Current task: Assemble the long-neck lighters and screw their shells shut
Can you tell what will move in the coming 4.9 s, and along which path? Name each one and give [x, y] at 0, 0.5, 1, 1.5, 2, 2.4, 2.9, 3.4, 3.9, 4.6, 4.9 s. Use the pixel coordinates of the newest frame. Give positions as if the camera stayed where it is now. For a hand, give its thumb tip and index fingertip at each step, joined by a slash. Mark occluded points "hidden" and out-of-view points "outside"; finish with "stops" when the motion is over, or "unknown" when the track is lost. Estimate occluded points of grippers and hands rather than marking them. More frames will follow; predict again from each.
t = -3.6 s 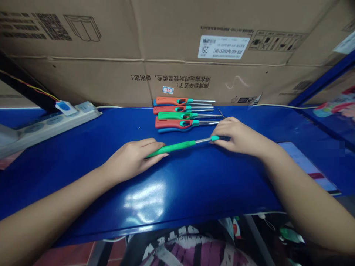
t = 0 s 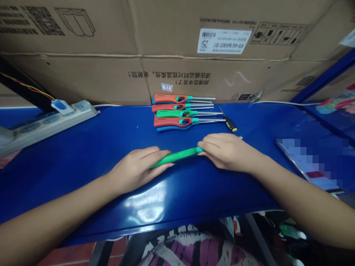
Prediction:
green long-neck lighter: [180, 155] [178, 160] [181, 153] [182, 150] [185, 155] [180, 158] [186, 159] [197, 161] [194, 162] [195, 161] [198, 161]
black and yellow screwdriver: [230, 123] [230, 123] [230, 123] [226, 119] [243, 100] [150, 123] [157, 116] [209, 124] [201, 129] [200, 133] [204, 123]
teal lighter neck collar: [200, 150] [196, 157] [199, 147] [201, 145] [204, 149] [207, 150] [212, 151] [217, 153] stops
left hand: [170, 166]/[171, 155] [170, 169]/[171, 163] [169, 161]/[172, 149] [165, 158]/[169, 145] [167, 162]/[171, 151] [168, 166]/[173, 156] [171, 171]/[176, 158] [177, 177]/[183, 159] [171, 162]/[174, 160] [177, 172]/[177, 173] [182, 168]/[180, 168]
right hand: [200, 153]/[199, 150] [195, 159]/[193, 159] [197, 151]/[198, 149] [215, 121]/[218, 127] [230, 105]/[231, 99] [154, 129]/[149, 119] [164, 111]/[166, 111] [219, 106]/[212, 112] [205, 116]/[201, 120] [201, 122]/[202, 124] [197, 123]/[190, 101]

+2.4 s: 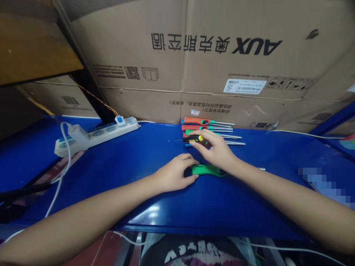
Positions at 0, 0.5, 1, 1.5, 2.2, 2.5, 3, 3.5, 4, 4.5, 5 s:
green long-neck lighter: [209, 170] [214, 171] [224, 174] [223, 174] [223, 173] [227, 174] [225, 175] [224, 174] [228, 178] stops
black and yellow screwdriver: [194, 139] [200, 134] [240, 144] [232, 147] [235, 150] [249, 143] [250, 147] [249, 139] [246, 146] [249, 144] [248, 147]
teal lighter neck collar: [233, 166] [237, 168] [242, 169] [242, 169] [240, 168] [243, 170] [243, 170] [244, 170] hidden hidden hidden
left hand: [198, 175]/[202, 167] [200, 180]/[204, 169] [207, 186]/[211, 171] [203, 171]/[205, 170] [208, 181]/[208, 181] [213, 177]/[211, 178] [223, 189]/[221, 186] [209, 186]/[218, 168] [212, 188]/[219, 175] [212, 179]/[211, 177] [212, 181]/[213, 180]
right hand: [193, 143]/[189, 136] [204, 132]/[202, 131] [247, 132]/[239, 136] [235, 139]/[229, 141] [234, 142]/[233, 144] [239, 143]/[230, 129] [231, 155]/[231, 128] [238, 138]/[245, 120] [230, 149]/[241, 127] [234, 146]/[246, 126] [231, 151]/[243, 129]

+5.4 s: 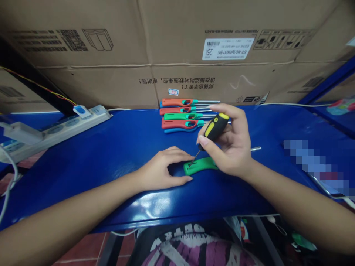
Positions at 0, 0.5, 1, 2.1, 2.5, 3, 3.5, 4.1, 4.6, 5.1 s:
black and yellow screwdriver: [212, 131] [211, 136] [205, 137] [196, 137] [200, 143] [204, 143] [200, 143] [202, 141] [203, 140] [209, 141]
left hand: [192, 181]/[198, 160] [191, 178]/[198, 164] [191, 178]/[195, 166] stops
right hand: [200, 139]/[209, 110] [199, 148]/[206, 118] [195, 151]/[197, 121] [198, 144]/[190, 114] [198, 148]/[191, 125] [201, 143]/[193, 123] [202, 145]/[190, 122] [205, 143]/[192, 119] [202, 146]/[192, 127] [207, 142]/[197, 121]

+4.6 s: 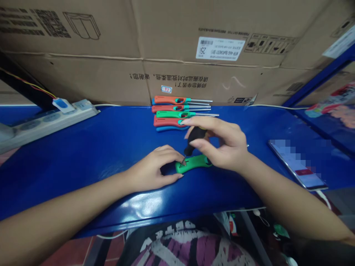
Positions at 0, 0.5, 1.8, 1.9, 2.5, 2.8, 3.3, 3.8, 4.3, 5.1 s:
black and yellow screwdriver: [195, 138] [201, 139] [201, 143] [195, 143] [194, 148] [191, 142] [190, 152] [187, 159] [189, 155] [187, 157]
right hand: [194, 144]/[184, 124] [198, 140]/[189, 118] [191, 151]/[186, 131] [195, 145]/[183, 125] [188, 154]/[179, 131] [187, 149]/[180, 127] [191, 155]/[176, 139] [180, 170]/[174, 150] [187, 163]/[174, 140] [181, 165]/[173, 149]

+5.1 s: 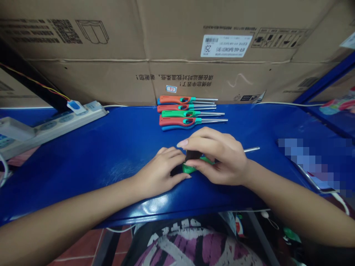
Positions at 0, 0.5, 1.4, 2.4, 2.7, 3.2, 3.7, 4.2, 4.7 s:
green long-neck lighter: [203, 161] [187, 144] [189, 137] [193, 106] [195, 112] [192, 116] [194, 116] [191, 116] [191, 116]
black and yellow screwdriver: [193, 154] [243, 88] [237, 116] [275, 116] [275, 116] [275, 116] [275, 116] [275, 116] [250, 115]
teal lighter neck collar: hidden [205, 144] [203, 133] hidden hidden hidden hidden [201, 118] [201, 118]
red long-neck lighter: [180, 122] [180, 122] [180, 122] [187, 122] [192, 130] [191, 138] [190, 155] stops
blue long-neck lighter: [177, 128] [177, 128] [177, 128] hidden hidden hidden [192, 144] [185, 146] [188, 145]
green long-neck lighter: [180, 114] [180, 114] [180, 114] hidden hidden hidden [191, 134] [186, 135] [186, 135]
red long-neck lighter: [176, 107] [176, 107] [176, 107] hidden hidden [159, 119] [162, 126] [182, 125] [183, 125]
orange long-neck lighter: [177, 100] [177, 100] [177, 100] [187, 99] [187, 104] [186, 111] [180, 112] stops
left hand: [190, 175]/[190, 167] [167, 145]/[172, 138] [171, 143]/[173, 135] [190, 110]/[186, 98] [197, 118]/[190, 103] [199, 123]/[184, 107] [195, 138]/[194, 123] [187, 151]/[192, 135] [188, 165]/[190, 140]
right hand: [187, 163]/[179, 147] [229, 100]/[233, 80] [232, 121]/[226, 120] [196, 131]/[193, 114] [203, 132]/[197, 122] [195, 147]/[197, 130] [197, 153]/[198, 137] [193, 154]/[190, 136] [243, 122]/[248, 114]

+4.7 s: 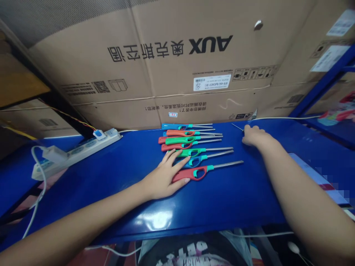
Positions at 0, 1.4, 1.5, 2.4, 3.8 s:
black and yellow screwdriver: [245, 132] hidden hidden [149, 147] [154, 155]
red long-neck lighter: [192, 174] [191, 175] [191, 175] [193, 176] [183, 180]
blue long-neck lighter: [177, 126] [177, 127] [179, 127] [167, 131] [167, 131]
left hand: [189, 181]/[190, 157] [161, 120]/[173, 121] [165, 120]/[176, 123] [176, 184]/[176, 177] [175, 184]/[177, 178]

